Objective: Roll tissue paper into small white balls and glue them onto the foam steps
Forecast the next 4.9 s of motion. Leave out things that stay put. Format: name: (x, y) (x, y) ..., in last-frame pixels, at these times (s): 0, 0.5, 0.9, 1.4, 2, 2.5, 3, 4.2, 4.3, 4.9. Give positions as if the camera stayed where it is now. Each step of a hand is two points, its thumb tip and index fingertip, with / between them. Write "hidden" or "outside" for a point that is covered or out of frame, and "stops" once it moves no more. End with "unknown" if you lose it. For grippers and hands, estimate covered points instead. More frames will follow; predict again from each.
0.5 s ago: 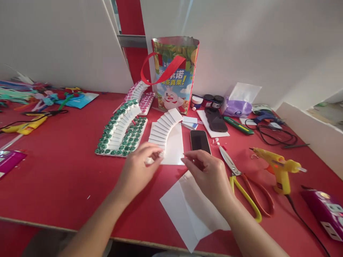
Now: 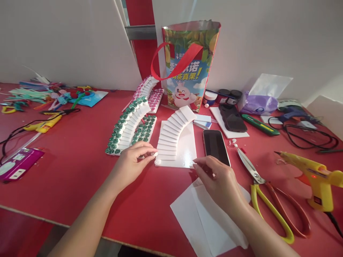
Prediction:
small white tissue ball: (156, 153) (158, 155) (158, 155) (158, 155) (159, 156) (157, 156) (159, 157) stops
left hand: (157, 155)/(160, 153) (156, 155)/(161, 155) (154, 155)/(160, 156) (151, 152)/(162, 151) (156, 153)/(162, 155) (145, 154)/(157, 151) (149, 160)/(163, 160) (154, 158)/(163, 154) (153, 157)/(161, 152) (218, 147)/(210, 153)
right hand: (196, 165)/(193, 166) (189, 169)/(180, 160) (189, 169)/(180, 160) (189, 169)/(180, 160) (189, 170)/(181, 159) (190, 169)/(181, 159) (190, 170)/(181, 158) (191, 171)/(182, 159) (191, 171)/(182, 159) (217, 179)/(210, 170)

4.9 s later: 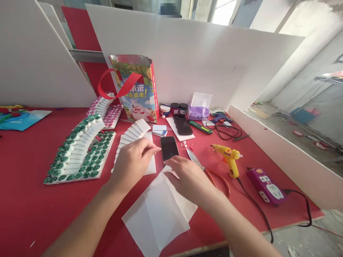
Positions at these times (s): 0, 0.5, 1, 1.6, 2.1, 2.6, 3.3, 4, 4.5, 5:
white tissue sheet: (169, 207) (177, 186) (180, 171) (176, 156) (175, 154) (175, 150) (175, 164) (178, 160) (180, 173) (174, 174)
left hand: (158, 147)/(153, 153) (172, 151)/(172, 151) (172, 157)/(171, 148) (158, 146)/(157, 137) (156, 145)/(155, 137) (156, 148)/(162, 146) (159, 147)/(156, 144) (156, 146)/(154, 141) (162, 152)/(160, 149) (165, 152)/(164, 152)
right hand: (167, 173)/(163, 168) (184, 169)/(179, 169) (184, 146)/(182, 152) (192, 137)/(190, 128) (180, 160)/(179, 131) (179, 149)/(171, 149) (180, 155)/(172, 146) (185, 151)/(179, 144) (181, 157)/(174, 149) (175, 154)/(174, 155)

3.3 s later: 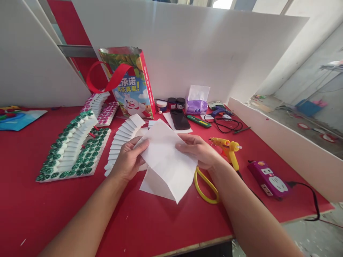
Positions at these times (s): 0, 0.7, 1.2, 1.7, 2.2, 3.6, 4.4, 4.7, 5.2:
white tissue sheet: (167, 157) (170, 153) (172, 167) (166, 167) (166, 166) (178, 178) (172, 172) (171, 170) (171, 173)
left hand: (152, 140)/(150, 138) (148, 140)/(147, 135) (154, 146)/(154, 143) (158, 146)/(157, 147) (161, 148)/(160, 149) (165, 152)/(168, 153) (164, 148)/(162, 150) (162, 146)/(160, 149) (164, 148)/(165, 150)
right hand: (173, 148)/(166, 139) (178, 143)/(172, 137) (174, 150)/(168, 142) (168, 146)/(167, 149) (167, 146)/(170, 146) (167, 154)/(165, 153) (166, 155)/(171, 146) (166, 148)/(172, 149) (164, 151)/(163, 151)

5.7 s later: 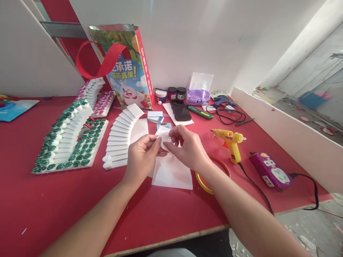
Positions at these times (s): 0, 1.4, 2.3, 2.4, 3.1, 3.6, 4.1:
white tissue sheet: (172, 166) (158, 142) (188, 170) (191, 172) (190, 170) (188, 169) (185, 166)
left hand: (165, 137)/(162, 140) (139, 122)/(136, 126) (163, 139)/(163, 139) (163, 140)/(163, 143) (163, 144)/(168, 146) (160, 147)/(172, 142) (171, 143)/(169, 146)
right hand: (166, 143)/(171, 139) (164, 155)/(167, 158) (164, 141)/(171, 151) (164, 141)/(168, 153) (163, 143)/(167, 152) (170, 139)/(172, 149) (170, 140)/(173, 149)

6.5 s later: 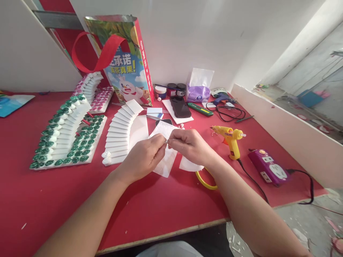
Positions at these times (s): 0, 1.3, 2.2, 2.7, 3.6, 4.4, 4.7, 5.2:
white tissue sheet: (189, 163) (164, 143) (181, 161) (160, 144) (185, 164) (176, 162) (181, 163) (186, 159)
left hand: (164, 144)/(160, 153) (163, 139)/(160, 151) (161, 142)/(161, 149) (163, 138)/(164, 157) (165, 140)/(162, 149) (162, 137)/(167, 137) (162, 137)/(167, 137) (165, 137)/(166, 139)
right hand: (171, 142)/(172, 150) (169, 143)/(171, 150) (168, 139)/(169, 147) (167, 143)/(168, 150) (169, 140)/(174, 149) (170, 128)/(161, 136) (164, 134)/(166, 142) (165, 137)/(171, 139)

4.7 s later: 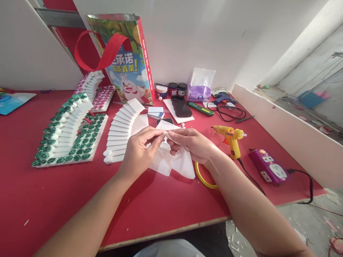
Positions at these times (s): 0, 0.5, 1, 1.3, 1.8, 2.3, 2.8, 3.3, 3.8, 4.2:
white tissue sheet: (183, 162) (187, 158) (176, 142) (179, 146) (185, 157) (187, 154) (167, 138) (189, 161) (187, 156) (191, 158)
left hand: (164, 136)/(168, 136) (167, 136)/(168, 138) (165, 137)/(171, 137) (163, 138)/(171, 132) (167, 136)/(170, 136) (165, 133)/(167, 131) (165, 134)/(168, 133) (166, 135)/(174, 131) (160, 133)/(167, 132) (162, 134)/(168, 132)
right hand: (166, 132)/(168, 141) (166, 136)/(172, 138) (170, 138)/(172, 141) (167, 135)/(170, 140) (167, 136)/(171, 139) (179, 114)/(171, 134) (166, 137)/(169, 144) (168, 133)/(172, 141) (177, 120)/(165, 132) (168, 133)/(165, 140)

